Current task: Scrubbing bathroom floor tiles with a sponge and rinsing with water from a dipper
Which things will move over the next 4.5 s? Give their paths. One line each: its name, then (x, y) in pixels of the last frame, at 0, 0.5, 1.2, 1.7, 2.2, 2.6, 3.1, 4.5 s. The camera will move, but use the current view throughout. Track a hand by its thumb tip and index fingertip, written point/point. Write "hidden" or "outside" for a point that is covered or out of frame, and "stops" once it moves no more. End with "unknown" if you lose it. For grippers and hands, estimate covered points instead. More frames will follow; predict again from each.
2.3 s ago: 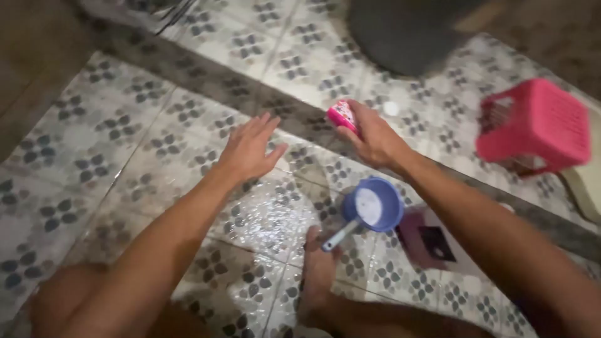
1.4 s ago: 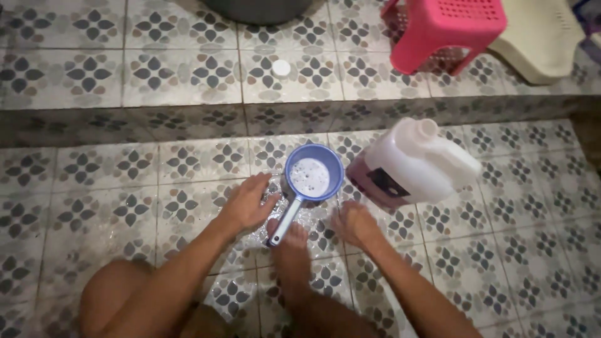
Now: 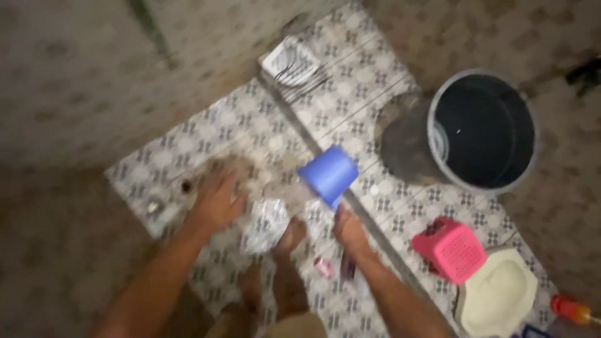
blue plastic dipper: (331, 175) (315, 173) (271, 149) (213, 88) (206, 72) (197, 68) (198, 58) (185, 75)
left hand: (246, 194)/(236, 170) (237, 231)/(224, 209) (210, 145)/(201, 140) (150, 33)/(167, 53) (167, 45)/(173, 55) (142, 1)/(170, 29) outside/(172, 28) (177, 65)/(180, 77)
right hand: (337, 216)/(338, 210) (339, 219)/(338, 207) (279, 185)/(286, 187) (222, 121)/(229, 124) (217, 94)/(222, 104) (206, 87)/(213, 99) (207, 80)/(210, 91) (201, 98)/(209, 104)

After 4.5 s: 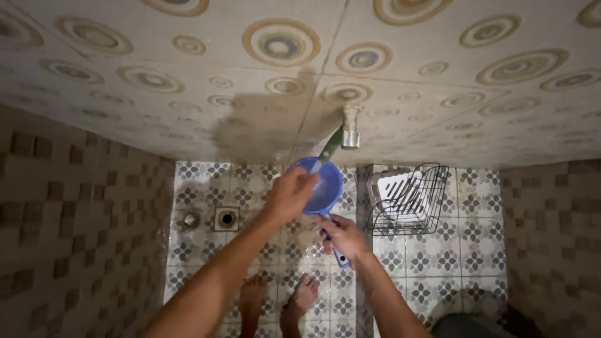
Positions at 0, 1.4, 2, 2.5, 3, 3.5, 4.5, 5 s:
blue plastic dipper: (319, 186) (323, 188) (317, 189) (315, 186) (329, 239) outside outside outside
left hand: (321, 179)/(313, 181) (277, 223)/(269, 205) (262, 226)/(254, 213) (260, 236)/(257, 222) (267, 256)/(260, 240) outside/(264, 324) outside/(285, 325) outside/(269, 311)
right hand: (318, 219)/(319, 226) (318, 224)/(321, 230) (303, 223)/(309, 229) (298, 217)/(300, 222) (308, 276)/(307, 283) outside outside outside

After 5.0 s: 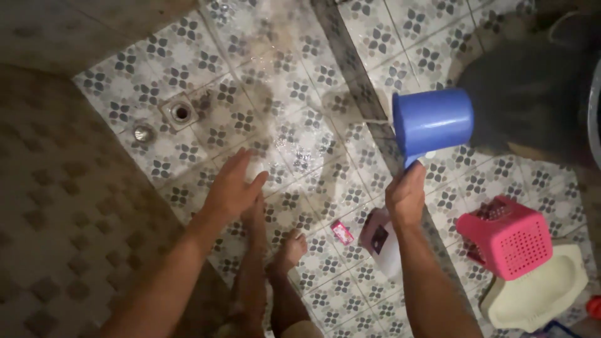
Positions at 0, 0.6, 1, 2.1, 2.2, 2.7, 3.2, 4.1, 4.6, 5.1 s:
blue plastic dipper: (432, 123) (275, 25) outside outside outside outside outside outside outside outside
left hand: (269, 178)/(252, 152) (199, 128)/(178, 107) (167, 108)/(143, 89) (142, 108)/(126, 89) (154, 98)/(137, 85) (155, 86)/(131, 65) (179, 68)/(165, 45) (173, 53)/(154, 30) (160, 88)/(146, 72) (156, 95)/(143, 83)
right hand: (402, 176)/(408, 166) (280, 74)/(287, 83) (226, 35)/(236, 44) (229, 16)/(237, 25) (225, 20)/(233, 27) (225, 12)/(236, 23) (222, 15)/(232, 24) (221, 17)/(233, 29) (224, 16)/(236, 27) (218, 19)/(229, 31)

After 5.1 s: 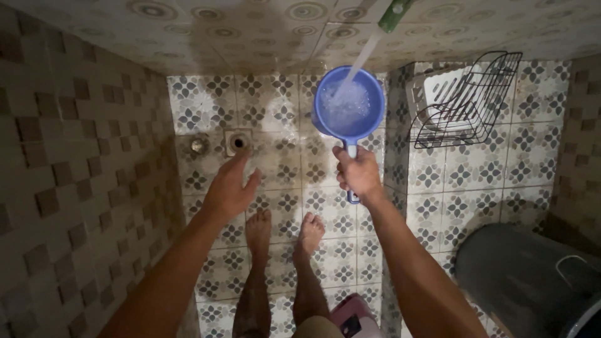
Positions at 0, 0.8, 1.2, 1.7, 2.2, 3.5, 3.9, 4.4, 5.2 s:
blue plastic dipper: (349, 105) (351, 113) (382, 206) (393, 303) (383, 252) (347, 105) (355, 94) (363, 94) (370, 91)
left hand: (259, 174)/(249, 152) (287, 180)/(282, 154) (296, 221)/(297, 197) (327, 278)/(327, 258) (319, 238)/(320, 218) (304, 175)/(292, 154) (324, 156)/(313, 129) (305, 154)/(297, 131) (292, 169)/(280, 148)
right hand: (337, 148)/(339, 157) (338, 153)/(339, 164) (361, 238)/(360, 252) (389, 312)/(383, 322) (368, 267)/(371, 267) (344, 149)/(343, 151) (353, 142)/(353, 146) (367, 140)/(369, 144) (369, 132)/(372, 142)

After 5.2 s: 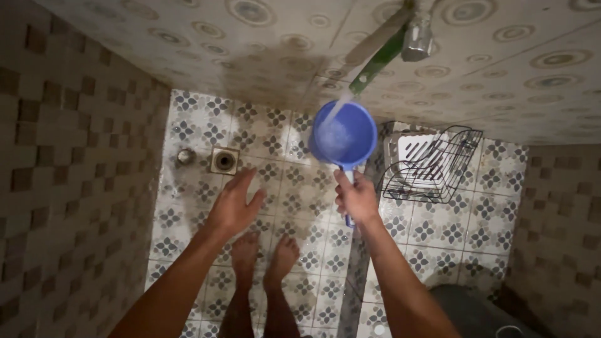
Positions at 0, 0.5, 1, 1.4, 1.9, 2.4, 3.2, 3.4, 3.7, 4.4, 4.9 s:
blue plastic dipper: (344, 136) (338, 140) (321, 150) (323, 147) (326, 150) (325, 149) (331, 173) (332, 221) (301, 293) (282, 298) (280, 236)
left hand: (261, 192)/(255, 171) (260, 192)/(254, 170) (274, 196)/(265, 174) (266, 200)/(262, 179) (255, 202)/(249, 181) (250, 200)/(244, 179) (249, 221)/(243, 196) (233, 244)/(229, 221) (212, 271)/(211, 246) (182, 292)/(183, 270) (173, 289)/(173, 264)
right hand: (337, 172)/(338, 181) (328, 176)/(332, 187) (322, 189)/(326, 199) (323, 188)/(325, 198) (323, 190)/(326, 202) (322, 191)/(326, 202) (325, 216)/(327, 230) (324, 259)/(330, 277) (292, 329)/(303, 333) (268, 333)/(281, 323) (276, 288)/(281, 274)

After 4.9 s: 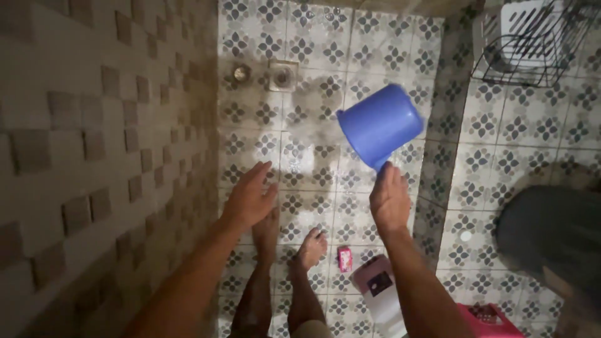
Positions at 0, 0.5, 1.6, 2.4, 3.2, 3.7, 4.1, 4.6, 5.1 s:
blue plastic dipper: (380, 127) (394, 111) outside outside outside outside outside outside outside
left hand: (275, 188)/(269, 165) (278, 164)/(273, 140) (380, 82)/(370, 58) (387, 77)/(375, 55) (393, 65)/(382, 44) (387, 61)/(374, 40) (381, 63)/(369, 39) (373, 62)/(365, 38) (376, 59)/(367, 40)
right hand: (380, 183)/(384, 168) (382, 157)/(385, 157) (436, 37)/(437, 47) (447, 35)/(445, 46) (456, 39)/(455, 53) (445, 46)/(445, 60) (446, 34)/(447, 49) (440, 40)/(441, 54) (436, 47)/(439, 56)

